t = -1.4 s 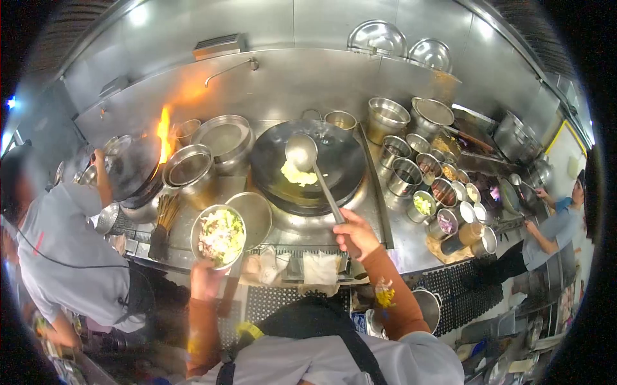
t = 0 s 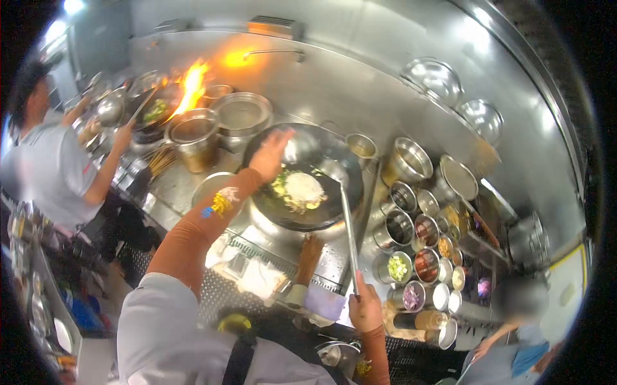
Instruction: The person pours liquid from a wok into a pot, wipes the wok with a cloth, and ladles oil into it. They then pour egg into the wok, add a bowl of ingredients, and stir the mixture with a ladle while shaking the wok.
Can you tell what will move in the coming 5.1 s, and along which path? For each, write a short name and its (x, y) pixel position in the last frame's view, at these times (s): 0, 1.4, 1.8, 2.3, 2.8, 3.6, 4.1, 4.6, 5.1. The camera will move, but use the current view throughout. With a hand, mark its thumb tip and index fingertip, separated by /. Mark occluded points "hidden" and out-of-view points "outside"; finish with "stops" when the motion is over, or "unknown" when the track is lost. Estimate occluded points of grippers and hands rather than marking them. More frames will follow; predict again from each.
black wok: (302, 175) (302, 175) (302, 175) (302, 175) (302, 175) (284, 187) (285, 180) (293, 178) (299, 173)
long steel ladle with wooden grip: (347, 219) hidden (285, 185) (328, 158) (310, 154) (311, 158) (284, 158) (286, 155) (277, 151)
steel ingredient bowl: (301, 147) hidden (40, 307) (40, 307) (40, 307) (40, 307) hidden hidden hidden
white cloth: (260, 278) (260, 278) (260, 278) (260, 278) (234, 234) (264, 244) (265, 228) (266, 236) (272, 219)
right hand: (354, 298)/(362, 272) (264, 214)/(277, 187) (307, 170)/(316, 161) (375, 109)/(372, 118) (329, 103)/(333, 109) (346, 72)/(348, 77) (306, 81)/(308, 90) (313, 94)/(315, 100) (313, 90)/(312, 98)

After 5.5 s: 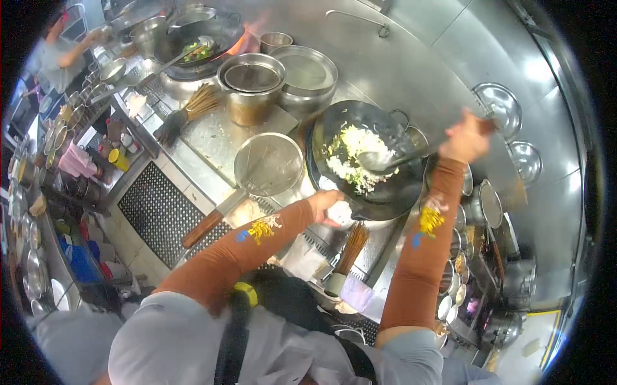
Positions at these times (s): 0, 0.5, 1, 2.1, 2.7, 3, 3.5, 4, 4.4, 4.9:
black wok: (366, 159) (353, 172) (356, 168) (363, 158) (367, 159) (362, 163) (344, 184) (361, 165) (361, 166) (362, 159)
long steel ladle with wooden grip: (410, 156) (423, 179) (401, 165) (391, 156) (412, 156) (406, 171) (433, 158) (427, 170) (419, 168) (385, 140)
white cloth: (338, 210) (345, 232) (342, 223) (344, 212) (341, 211) (341, 216) (318, 261) (349, 225) (341, 216) (339, 207)
left hand: (344, 197)/(347, 201) (348, 216)/(352, 220) (341, 210)/(345, 213) (345, 197)/(348, 203) (346, 201)/(349, 205) (344, 204)/(348, 207) (323, 244)/(328, 245) (346, 203)/(351, 213) (341, 202)/(344, 206) (344, 196)/(347, 203)
right hand: (467, 110)/(468, 116) (494, 131)/(487, 139) (459, 105)/(457, 113) (456, 122)/(455, 125) (460, 109)/(460, 114) (467, 122)/(467, 123) (510, 113)/(503, 116) (475, 100)/(474, 109) (474, 103)/(477, 110) (421, 99)/(425, 106)

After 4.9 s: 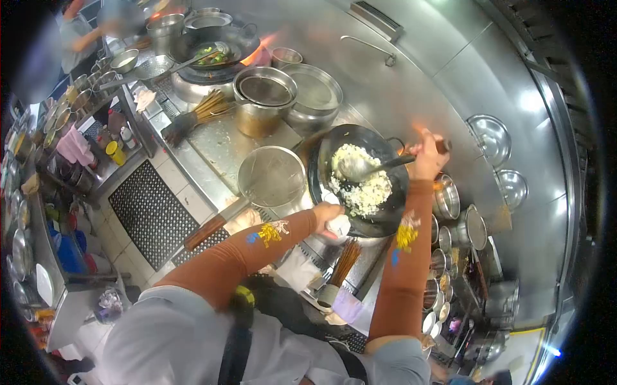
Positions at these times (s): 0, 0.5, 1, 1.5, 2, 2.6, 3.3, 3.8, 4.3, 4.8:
black wok: (362, 179) (367, 180) (357, 188) (360, 196) (349, 201) (363, 181) (366, 178) (356, 190) (349, 199) (358, 190)
long steel ladle with wooden grip: (390, 164) (426, 183) (400, 184) (414, 176) (429, 186) (414, 191) (399, 158) (416, 201) (431, 187) (405, 185)
white cloth: (337, 222) (339, 223) (338, 238) (319, 257) (310, 272) (342, 227) (340, 226) (335, 249) (334, 259) (344, 238)
left hand: (345, 211)/(346, 219) (345, 210)/(346, 214) (341, 226)/(344, 231) (325, 244)/(331, 245) (321, 254)/(329, 250) (347, 213)/(348, 218) (344, 216)/(345, 219) (340, 230)/(346, 232) (342, 244)/(345, 247) (345, 222)/(350, 230)
right hand: (425, 131)/(427, 136) (480, 173)/(476, 177) (455, 149)/(454, 155) (471, 139)/(470, 146) (498, 144)/(495, 148) (492, 140)/(490, 149) (439, 134)/(439, 142) (509, 161)/(501, 165) (506, 133)/(502, 142) (473, 133)/(472, 136)

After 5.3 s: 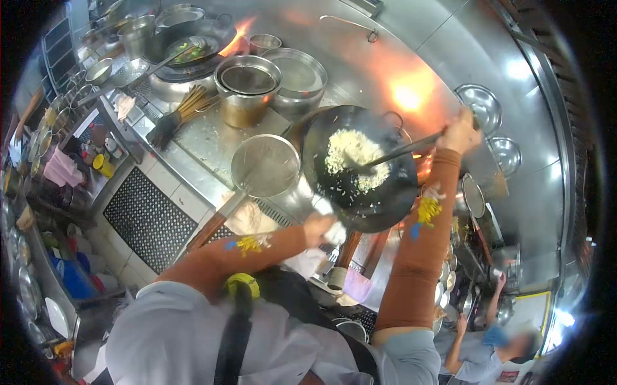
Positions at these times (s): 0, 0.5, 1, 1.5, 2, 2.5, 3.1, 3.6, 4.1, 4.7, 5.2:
black wok: (359, 168) (359, 157) (362, 158) (356, 166) (350, 184) (355, 168) (357, 172) (357, 159) (358, 158) (360, 157) (351, 177)
long steel ladle with wooden grip: (400, 152) (392, 145) (396, 143) (414, 182) (440, 166) (422, 168) (413, 148) (397, 146) (405, 154) (403, 149) (423, 188)
white cloth: (334, 231) (341, 206) (341, 206) (339, 224) (326, 255) (350, 221) (326, 239) (342, 207) (341, 208) (340, 207) (342, 242)
left hand: (339, 218)/(343, 220) (344, 196)/(346, 200) (346, 196)/(348, 200) (341, 206)/(346, 207) (333, 234)/(338, 237) (351, 211)/(355, 216) (333, 225)/(336, 228) (344, 195)/(346, 197) (344, 194)/(345, 200) (345, 194)/(345, 198) (345, 219)/(348, 224)
right hand: (464, 105)/(463, 109) (436, 105)/(435, 111) (442, 120)/(440, 127) (500, 143)/(495, 149) (526, 127)/(520, 134) (484, 112)/(482, 121) (480, 111)/(479, 120) (452, 101)/(452, 103) (455, 125)/(453, 131) (445, 119)/(444, 123) (517, 133)/(510, 141)

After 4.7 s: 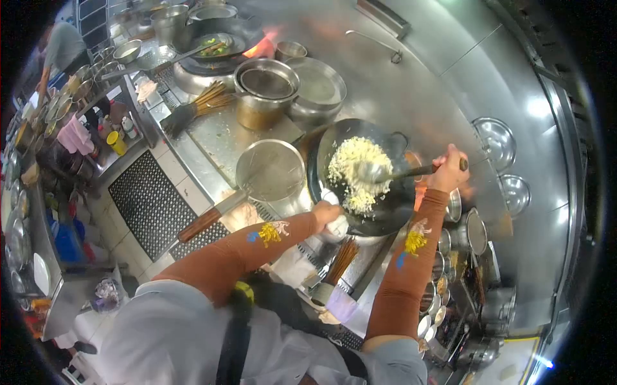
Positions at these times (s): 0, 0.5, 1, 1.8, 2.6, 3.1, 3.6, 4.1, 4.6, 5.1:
black wok: (364, 176) (351, 193) (356, 188) (361, 181) stops
long steel ladle with wooden grip: (407, 172) (420, 213) (424, 202) (408, 202) (405, 196) (396, 170) (415, 193) (416, 182) (413, 184) (373, 225)
white cloth: (336, 223) (330, 257) (333, 245) (338, 238) (332, 223) (338, 223) (338, 224) (335, 223) (334, 222) (330, 215)
left hand: (343, 210)/(343, 215) (337, 234)/(340, 240) (337, 228)/(343, 235) (342, 224)/(347, 230) (337, 211)/(340, 214) (343, 212)/(344, 217) (343, 211)/(344, 216) (341, 210)/(343, 215) (339, 211)/(342, 214) (337, 204)/(340, 210)
right hand: (454, 145)/(452, 150) (526, 165)/(517, 174) (515, 162)/(514, 170) (490, 139)/(489, 148) (481, 139)/(481, 151) (439, 140)/(435, 151) (462, 144)/(458, 153) (468, 148)/(464, 159) (475, 159)/(471, 162) (371, 296)/(386, 281)

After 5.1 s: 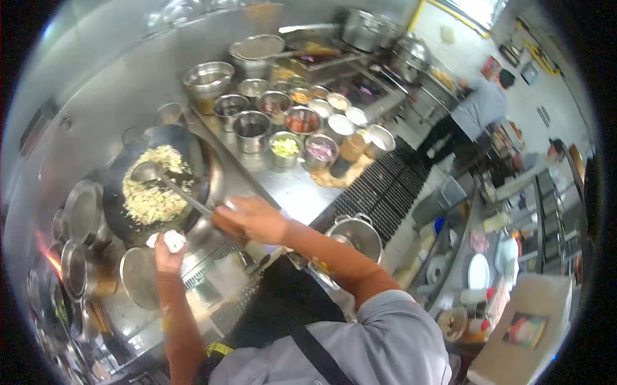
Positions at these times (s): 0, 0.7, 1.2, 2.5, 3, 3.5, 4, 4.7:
black wok: (154, 185) (154, 185) (154, 185) (154, 185) (154, 185) (154, 185) (154, 185) (150, 202)
long steel ladle with wooden grip: (185, 195) (197, 212) (197, 212) (197, 212) (197, 212) (200, 218) (154, 185) (211, 198)
white cloth: (172, 241) (166, 278) (152, 321) (188, 305) (176, 321) (165, 281) (174, 237) (170, 249)
yellowish squeeze bottle: (370, 146) (362, 138) (398, 84) (376, 143) (368, 158) (368, 158) hidden hidden
left hand: (162, 232)/(167, 230) (153, 268)/(160, 263) (136, 317)/(138, 308) (173, 296)/(179, 284) (159, 316)/(166, 297) (146, 275)/(159, 265) (163, 231)/(167, 228) (157, 246)/(163, 240)
right hand: (243, 224)/(224, 208) (358, 144)/(370, 129) (384, 92)/(402, 74) (363, 146)/(371, 137) (254, 209)/(249, 192) (249, 239)/(226, 223) (172, 208)/(165, 191) (270, 194)/(247, 183)

